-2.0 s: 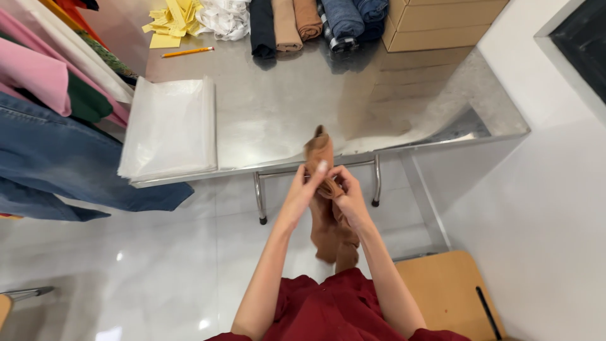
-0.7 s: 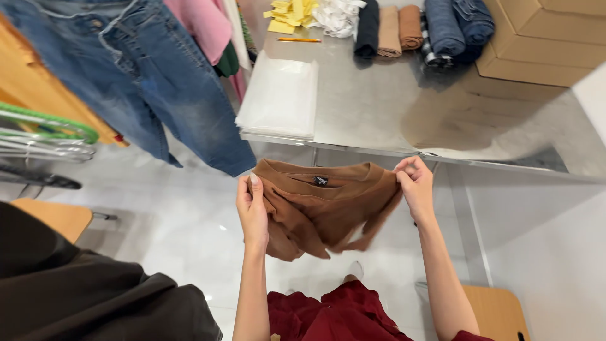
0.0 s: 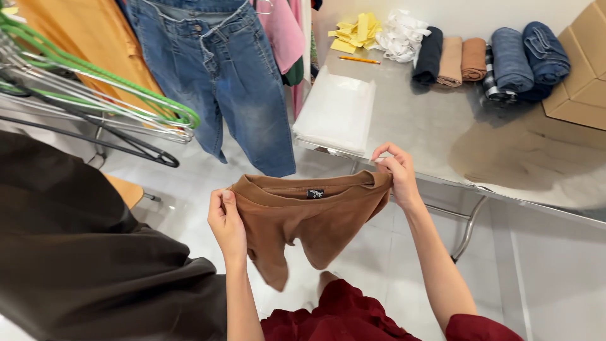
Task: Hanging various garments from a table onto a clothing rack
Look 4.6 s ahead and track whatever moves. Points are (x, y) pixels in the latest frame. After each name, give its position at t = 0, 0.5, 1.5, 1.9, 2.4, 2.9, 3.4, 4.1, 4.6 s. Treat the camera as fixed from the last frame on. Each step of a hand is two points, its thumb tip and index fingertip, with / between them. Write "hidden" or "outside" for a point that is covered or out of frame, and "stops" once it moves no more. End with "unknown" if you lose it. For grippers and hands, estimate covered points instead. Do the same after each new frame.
brown t-shirt: (308, 223) (243, 221) (198, 191) (267, 197) (352, 254) (397, 262) (406, 242) (400, 243) (385, 248)
green plastic hanger: (99, 74) (99, 74) (117, 64) (207, 67) (291, 118) (466, 180) (558, 200) (559, 213) (432, 226)
left hand: (225, 190)/(238, 200) (155, 198)/(180, 202) (137, 175)/(163, 185) (221, 164)/(227, 166) (347, 191)/(355, 203) (395, 230)/(381, 240) (386, 209)/(377, 206) (381, 190)/(382, 195) (383, 194)/(394, 194)
right hand: (381, 164)/(373, 161) (282, 142)/(271, 142) (206, 96)/(208, 111) (327, 125)/(324, 135) (384, 209)/(375, 214) (510, 217)/(465, 206) (548, 228)/(528, 232) (531, 235)/(507, 239) (437, 238)/(434, 256)

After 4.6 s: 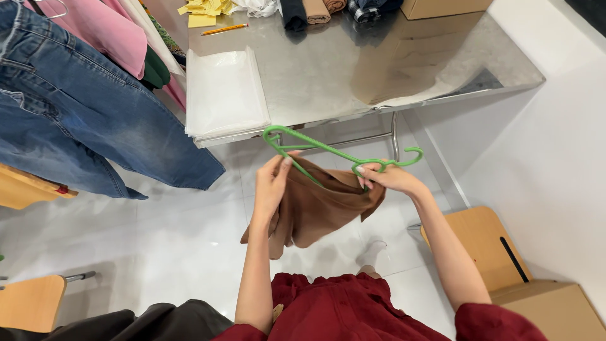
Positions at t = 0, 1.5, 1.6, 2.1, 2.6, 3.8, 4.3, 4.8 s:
brown t-shirt: (317, 204) (373, 224) (381, 220) (386, 217) (380, 214) (349, 206) (341, 202) (337, 206)
green plastic hanger: (346, 163) (426, 189) (429, 185) (434, 186) (435, 180) (369, 172) (345, 155) (340, 163)
left hand: (289, 157)/(300, 151) (327, 203)/(325, 195) (328, 195)/(326, 189) (345, 178)/(349, 178) (333, 182)/(330, 180) (298, 176)/(297, 174) (276, 172)/(275, 170) (270, 173)/(268, 173)
right hand: (358, 170)/(362, 187) (435, 156)/(446, 173) (443, 153)/(452, 170) (408, 158)/(419, 176) (410, 148)/(422, 168) (421, 159)/(421, 153) (422, 176)/(418, 168) (397, 185)/(394, 164)

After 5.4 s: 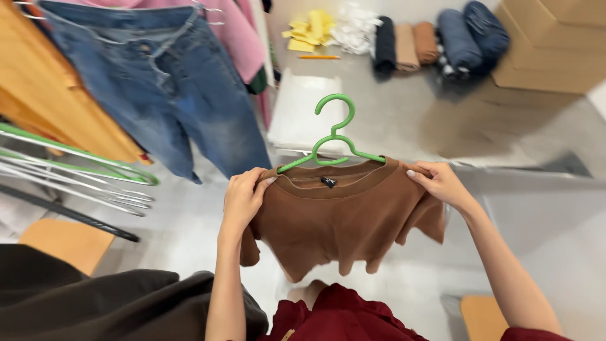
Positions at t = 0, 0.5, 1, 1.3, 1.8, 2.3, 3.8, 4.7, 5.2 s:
brown t-shirt: (336, 216) (265, 167) (176, 104) (170, 105) (163, 112) (162, 101) (226, 132) stops
green plastic hanger: (331, 153) (215, 62) outside outside outside outside hidden hidden hidden
left hand: (273, 179)/(271, 179) (189, 107)/(172, 95) (176, 70)/(156, 58) (179, 72)/(169, 64) (184, 77)/(182, 73) (180, 88)/(178, 84) (417, 160)/(417, 158) (435, 60)/(434, 63) (408, 37)/(408, 39)
right hand: (408, 172)/(418, 185) (320, 109)/(322, 118) (224, 43)/(228, 54) (196, 29)/(201, 41) (182, 31)/(187, 37) (216, 44)/(219, 34) (539, 195)/(534, 194) (472, 96)/(469, 97) (422, 78)/(418, 81)

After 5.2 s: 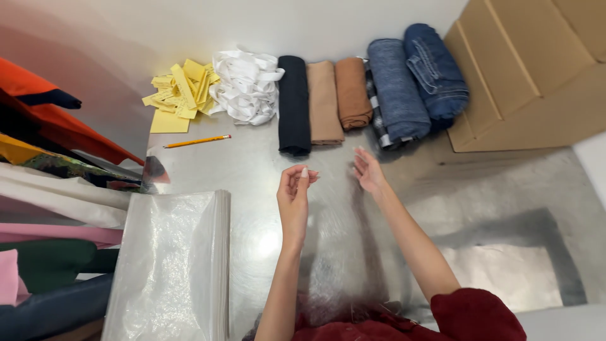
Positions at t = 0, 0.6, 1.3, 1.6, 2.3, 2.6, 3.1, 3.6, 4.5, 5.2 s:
brown t-shirt: (353, 93) (359, 91) (369, 121) (371, 161) (363, 295) (356, 303) (356, 302) (409, 290) (369, 304) (342, 293)
left hand: (305, 170)/(307, 167) (287, 161)/(290, 159) (303, 188)/(305, 186) (312, 218)/(316, 216) (340, 306)/(340, 288) (326, 324)/(329, 308) (343, 316)/(319, 292) (375, 291)/(364, 273) (311, 309)/(299, 289) (266, 304)/(248, 297)
right hand: (361, 149)/(357, 149) (357, 114)/(368, 125) (367, 146)/(375, 151) (371, 184)/(385, 186) (359, 321)/(364, 315) (354, 318)/(359, 308) (337, 309)/(350, 284) (380, 299)/(391, 277) (334, 309)/(332, 286) (347, 300)/(343, 278)

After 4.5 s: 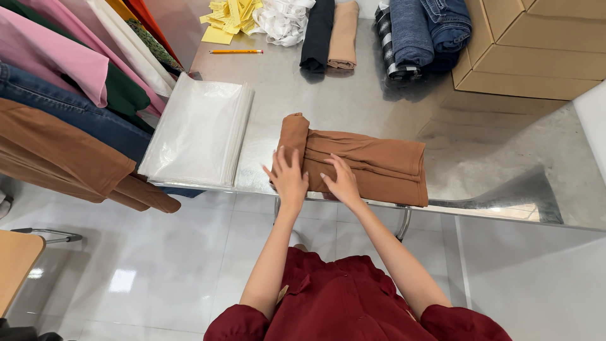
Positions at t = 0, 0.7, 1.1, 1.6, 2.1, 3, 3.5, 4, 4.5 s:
brown t-shirt: (350, 166) (331, 161) (365, 156) (379, 153) (376, 162) (320, 215) (197, 287) (190, 293) (209, 262)
left hand: (304, 174)/(297, 152) (269, 166)/(256, 150) (271, 166)/(261, 153) (307, 172)/(295, 156) (273, 176)/(274, 170) (224, 205)/(230, 199) (205, 249)/(204, 258) (200, 252)/(192, 261) (198, 251)/(208, 257)
right hand: (322, 176)/(324, 160) (335, 181)/(335, 165) (384, 174)/(380, 160) (386, 169)/(383, 156) (354, 171)/(361, 156) (245, 224)/(243, 208) (191, 243)/(204, 237) (193, 254)/(188, 246) (212, 259)/(224, 259)

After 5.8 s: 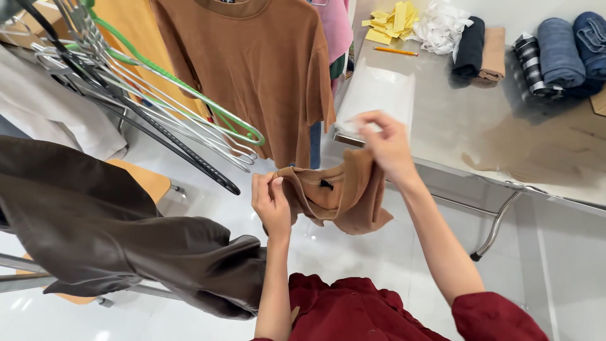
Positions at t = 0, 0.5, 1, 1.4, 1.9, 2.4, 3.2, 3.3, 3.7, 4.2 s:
brown t-shirt: (336, 194) (291, 208) (285, 198) (298, 197) (389, 219) (458, 228) (507, 223) (503, 225) (508, 236) (508, 232)
green plastic hanger: (170, 81) (170, 81) (161, 62) (186, 59) (354, 109) (508, 163) outside outside (605, 170) (552, 210)
left hand: (275, 174)/(279, 179) (267, 172)/(270, 173) (256, 167)/(262, 171) (258, 172)/(264, 171) (366, 153)/(376, 170) (451, 191)/(445, 198) (501, 182)/(500, 180) (497, 184)/(498, 187) (486, 200)/(480, 189) (506, 175)/(503, 176)
right hand: (361, 127)/(356, 120) (258, 151)/(246, 130) (244, 140)/(248, 145) (271, 120)/(269, 129) (423, 179)/(419, 189) (549, 178)/(500, 169) outside outside outside/(588, 206) (559, 228)/(556, 242)

